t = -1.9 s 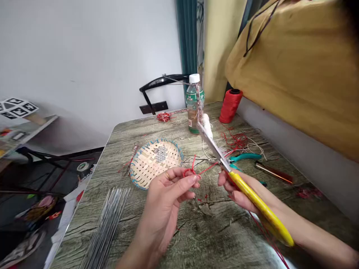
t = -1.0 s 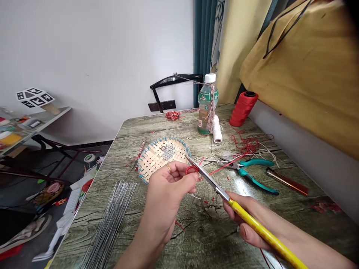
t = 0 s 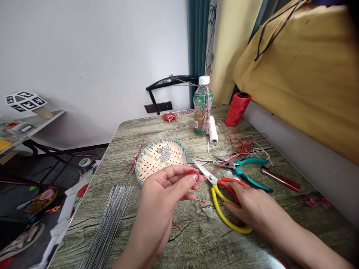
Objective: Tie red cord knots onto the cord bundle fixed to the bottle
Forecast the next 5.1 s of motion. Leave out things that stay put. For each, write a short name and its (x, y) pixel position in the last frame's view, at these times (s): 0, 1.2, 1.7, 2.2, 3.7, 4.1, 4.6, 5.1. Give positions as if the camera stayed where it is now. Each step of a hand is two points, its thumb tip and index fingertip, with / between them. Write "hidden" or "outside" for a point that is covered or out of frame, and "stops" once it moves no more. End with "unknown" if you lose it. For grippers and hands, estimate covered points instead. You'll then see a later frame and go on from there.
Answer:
scissors with red and yellow handles: (221, 191) (231, 191) stops
small red knotted cord ring: (192, 175) (215, 200) (219, 196) (211, 196) (199, 179) (210, 181) (211, 180) (205, 175)
copper-red metallic lighter: (280, 179) (280, 179) (280, 179) hidden (283, 178) (299, 159) (249, 185) (246, 179)
left hand: (198, 174)/(198, 173) (216, 201)/(223, 203) (222, 200)/(226, 192) (213, 193)/(214, 186) (202, 177)/(199, 178) (209, 183)/(205, 186) (213, 184)/(208, 186) (207, 178)/(202, 179)
right hand: (228, 200)/(231, 193) (231, 204)/(225, 199) (231, 199)/(227, 201) (232, 183)/(238, 191) (282, 174)/(286, 178) (288, 168)/(285, 173) (232, 161)/(241, 199) (230, 162)/(230, 176)

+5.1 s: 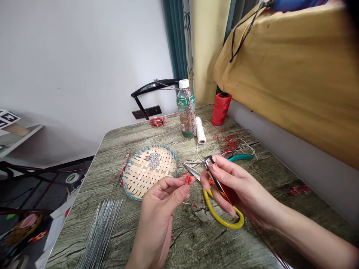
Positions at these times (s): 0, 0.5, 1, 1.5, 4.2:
small red knotted cord ring: (187, 180) (193, 184) (196, 185) (198, 186) (210, 205)
copper-red metallic lighter: (220, 182) (221, 192) (219, 195) (218, 196) (222, 187)
left hand: (190, 183)/(185, 185) (196, 189)/(191, 194) (198, 189)/(193, 193) (200, 191)/(195, 194) (207, 202)/(206, 206)
right hand: (209, 164)/(211, 179) (209, 170)/(216, 204) (207, 175)/(215, 206) (205, 176)/(214, 203) (207, 188)/(215, 209)

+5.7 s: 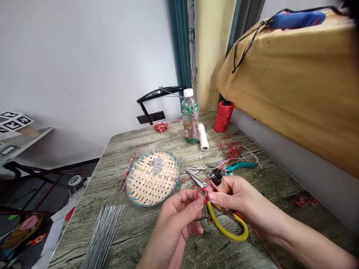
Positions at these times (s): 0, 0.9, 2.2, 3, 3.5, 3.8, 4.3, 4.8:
small red knotted cord ring: (203, 195) (185, 196) hidden hidden hidden hidden hidden hidden
copper-red metallic lighter: (222, 184) (283, 195) hidden hidden hidden (296, 203) stops
long red cord: (223, 164) (223, 164) (210, 177) (205, 175) (198, 188) (200, 175) (203, 165) (203, 165)
left hand: (205, 200)/(204, 197) (179, 185)/(190, 195) (198, 183)/(202, 181) (191, 157)/(200, 170) (172, 161)/(172, 163) (165, 160)/(164, 162) (155, 160)/(154, 161) (149, 158)/(148, 159)
right hand: (205, 195)/(222, 202) (271, 195)/(273, 189) (224, 169)/(222, 173) (213, 190)/(201, 191) (226, 214)/(236, 226) (231, 192)/(237, 204) (238, 172)/(238, 183) (238, 169)/(238, 182)

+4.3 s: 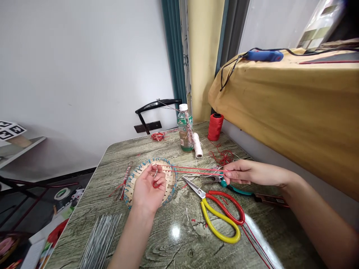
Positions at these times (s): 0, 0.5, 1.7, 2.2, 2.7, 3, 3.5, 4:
long red cord: (196, 170) (197, 170) (192, 153) (217, 147) (212, 215) (197, 167) (189, 140) (194, 160)
left hand: (153, 167)/(153, 168) (148, 165)/(148, 166) (135, 167)/(133, 166) (97, 174)/(96, 173) (208, 186)/(212, 201) (158, 167)/(156, 185) (102, 158)/(95, 168) unknown
right hand: (226, 175)/(227, 186) (227, 173)/(228, 186) (245, 142)/(239, 146) unknown

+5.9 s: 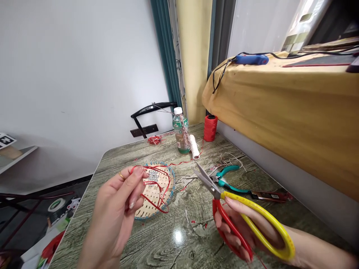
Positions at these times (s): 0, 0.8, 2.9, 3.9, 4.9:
scissors with red and yellow handles: (230, 205) (209, 187) (205, 189) stops
long red cord: (160, 183) (159, 184) (172, 194) (201, 203) (177, 198)
left hand: (146, 169)/(146, 176) (147, 172)/(146, 180) (159, 181)/(167, 188) (201, 186)/(213, 194) (150, 170)/(156, 175)
right hand: (224, 200)/(217, 226) (211, 178)/(206, 202) unknown

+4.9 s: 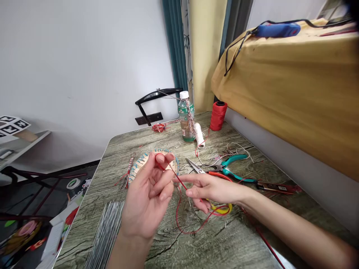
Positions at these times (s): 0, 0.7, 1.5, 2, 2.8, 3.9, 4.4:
long red cord: (182, 184) (176, 190) (179, 177) (181, 180) (178, 179) (183, 168) (201, 194)
left hand: (155, 155)/(160, 159) (143, 163)/(126, 171) (151, 151)/(155, 151) (147, 151)/(151, 150) (144, 150)/(148, 150) (155, 154)/(156, 156) (201, 183)/(207, 192)
right hand: (187, 192)/(174, 182) (185, 203)/(184, 199) (187, 184)/(180, 196) (188, 183)/(184, 193) (189, 186)/(188, 198) (208, 169)/(216, 180) (208, 179)/(218, 188)

